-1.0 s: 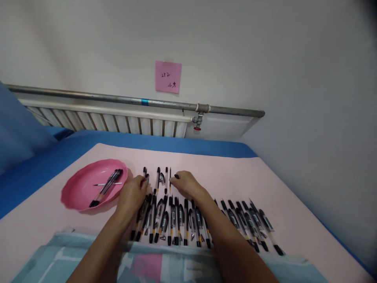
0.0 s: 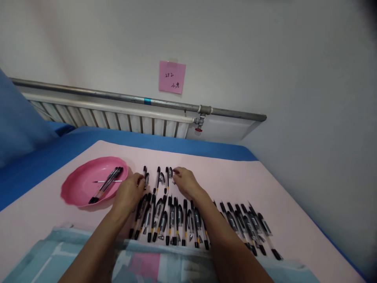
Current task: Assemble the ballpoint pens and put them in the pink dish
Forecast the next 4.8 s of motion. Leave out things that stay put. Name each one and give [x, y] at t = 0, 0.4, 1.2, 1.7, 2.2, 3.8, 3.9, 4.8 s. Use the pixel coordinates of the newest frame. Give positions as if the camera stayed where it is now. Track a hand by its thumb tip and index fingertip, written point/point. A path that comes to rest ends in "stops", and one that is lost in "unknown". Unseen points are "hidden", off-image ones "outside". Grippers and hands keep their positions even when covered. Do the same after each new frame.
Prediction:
black and clear ballpoint pen: [105, 185] [105, 185] [105, 185] [105, 185] [96, 176] hidden [215, 176] [192, 173]
left hand: [142, 179]/[144, 178] [142, 178]/[143, 179] [136, 175]/[138, 175] [90, 174]/[92, 175] [90, 180]/[90, 180] unknown
right hand: [175, 176]/[171, 173] [174, 175]/[169, 174] [173, 181]/[169, 178] [176, 178]/[172, 178] [176, 179]/[172, 179] [227, 160]/[217, 164] [235, 160]/[226, 160] [201, 162]/[198, 168]

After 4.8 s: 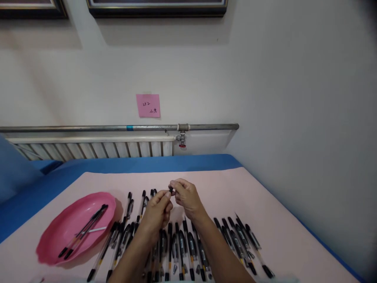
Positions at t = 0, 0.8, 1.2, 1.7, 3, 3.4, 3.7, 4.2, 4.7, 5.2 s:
black and clear ballpoint pen: [169, 193] [168, 192] [168, 191] [167, 192] [152, 194] [167, 197] [165, 194] [165, 205] [164, 202] [159, 200]
thin black ink refill: hidden hidden hidden hidden [177, 192] [170, 197] [168, 189] [163, 197] stops
left hand: [172, 190]/[174, 194] [171, 190]/[172, 193] [170, 190]/[171, 192] [168, 190]/[170, 194] [158, 189]/[158, 192] [173, 201]/[169, 201] [170, 192]/[168, 192] [166, 192]/[166, 193] [151, 217]/[155, 215] [158, 215]/[161, 217]
right hand: [172, 180]/[172, 187] [171, 182]/[172, 185] [170, 183]/[171, 185] [170, 182]/[169, 184] [185, 177]/[184, 180] [173, 182]/[171, 185] [175, 188]/[172, 191] [171, 201]/[169, 202] [168, 199]/[167, 201] [166, 200]/[164, 201]

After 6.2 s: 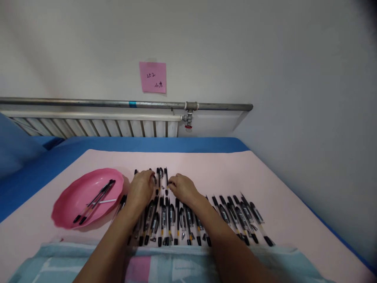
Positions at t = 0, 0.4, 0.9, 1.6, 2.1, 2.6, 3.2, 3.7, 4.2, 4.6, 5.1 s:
black pen cap: hidden hidden [176, 180] [173, 177] [169, 178] stops
black and clear ballpoint pen: [95, 204] [95, 204] [95, 204] [95, 204] [100, 195] [105, 187] [145, 176] [163, 180] [160, 187] stops
left hand: [151, 176]/[155, 173] [148, 177]/[151, 175] [148, 178]/[151, 176] [138, 177]/[140, 175] [106, 176]/[108, 176] [97, 191]/[99, 195] [147, 175]/[148, 177] [165, 182]/[165, 184] [166, 183]/[167, 185] [166, 184]/[165, 189] [163, 182]/[161, 190]
right hand: [171, 184]/[169, 185] [174, 182]/[172, 184] [176, 183]/[171, 178] [176, 180]/[173, 178] [175, 180]/[172, 180] [175, 178]/[170, 178] [162, 169]/[157, 171] [166, 169]/[162, 176] [182, 158]/[182, 156] [162, 172]/[164, 177] [161, 173]/[163, 176]

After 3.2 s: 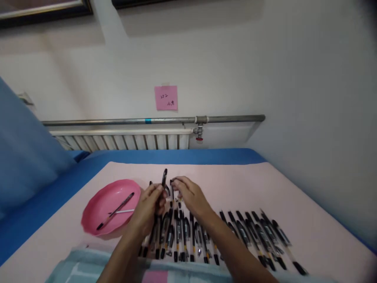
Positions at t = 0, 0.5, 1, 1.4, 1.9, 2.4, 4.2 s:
black and clear ballpoint pen: [162, 187] [178, 191] [175, 199] [176, 195] [175, 197] [174, 195] [170, 203]
left hand: [164, 186]/[164, 188] [181, 193]/[180, 196] [181, 195]/[182, 197] [181, 195]/[180, 201] [178, 193]/[177, 201] [178, 192]/[176, 202] [179, 199]/[175, 208]
right hand: [177, 181]/[172, 183] [180, 181]/[177, 188] [196, 171]/[195, 169] [177, 184]/[179, 189] [176, 184]/[178, 188] [176, 185]/[176, 184] [198, 175]/[198, 176]

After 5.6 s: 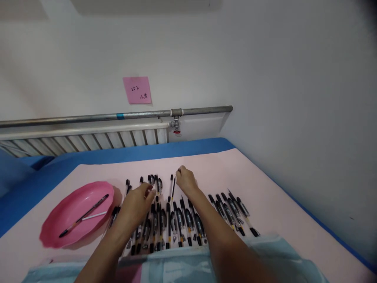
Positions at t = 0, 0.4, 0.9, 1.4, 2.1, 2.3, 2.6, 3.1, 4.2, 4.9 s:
thin black ink refill: [174, 186] [173, 191] [169, 185] [162, 186] [162, 186] [162, 186] [162, 186] [162, 186] hidden hidden
black pen cap: hidden hidden [173, 178] [170, 177] [170, 184] [170, 184] [175, 173] [171, 178] [166, 181] [166, 181]
black and clear ballpoint pen: [85, 215] [85, 215] [85, 215] [85, 215] [85, 215] [85, 215] [85, 215] [85, 215] [85, 215] [83, 200]
left hand: [153, 189]/[153, 188] [140, 193]/[143, 193] [137, 192]/[140, 193] [137, 193]/[140, 193] [135, 193]/[139, 192] [135, 194]/[138, 193] [136, 194]/[138, 193] [136, 194]/[138, 193] [71, 199]/[74, 197] unknown
right hand: [179, 171]/[177, 172] [175, 185]/[173, 186] [172, 181]/[170, 181] [165, 180]/[164, 182] [167, 189]/[167, 190] [164, 190]/[168, 190] [171, 178]/[169, 169] [170, 182]/[167, 178] [169, 180]/[164, 179] [168, 179]/[163, 177]

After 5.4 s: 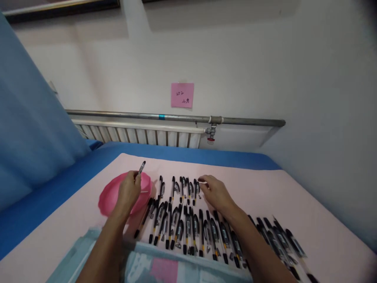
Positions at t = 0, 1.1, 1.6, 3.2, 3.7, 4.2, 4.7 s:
black and clear ballpoint pen: [138, 175] [318, 244] [280, 231] hidden hidden [258, 230] [264, 233]
left hand: [138, 174]/[139, 173] [285, 235]/[281, 225] [264, 233]/[265, 235] unknown
right hand: [202, 183]/[196, 180] [301, 215]/[276, 212] [268, 209]/[255, 215] unknown

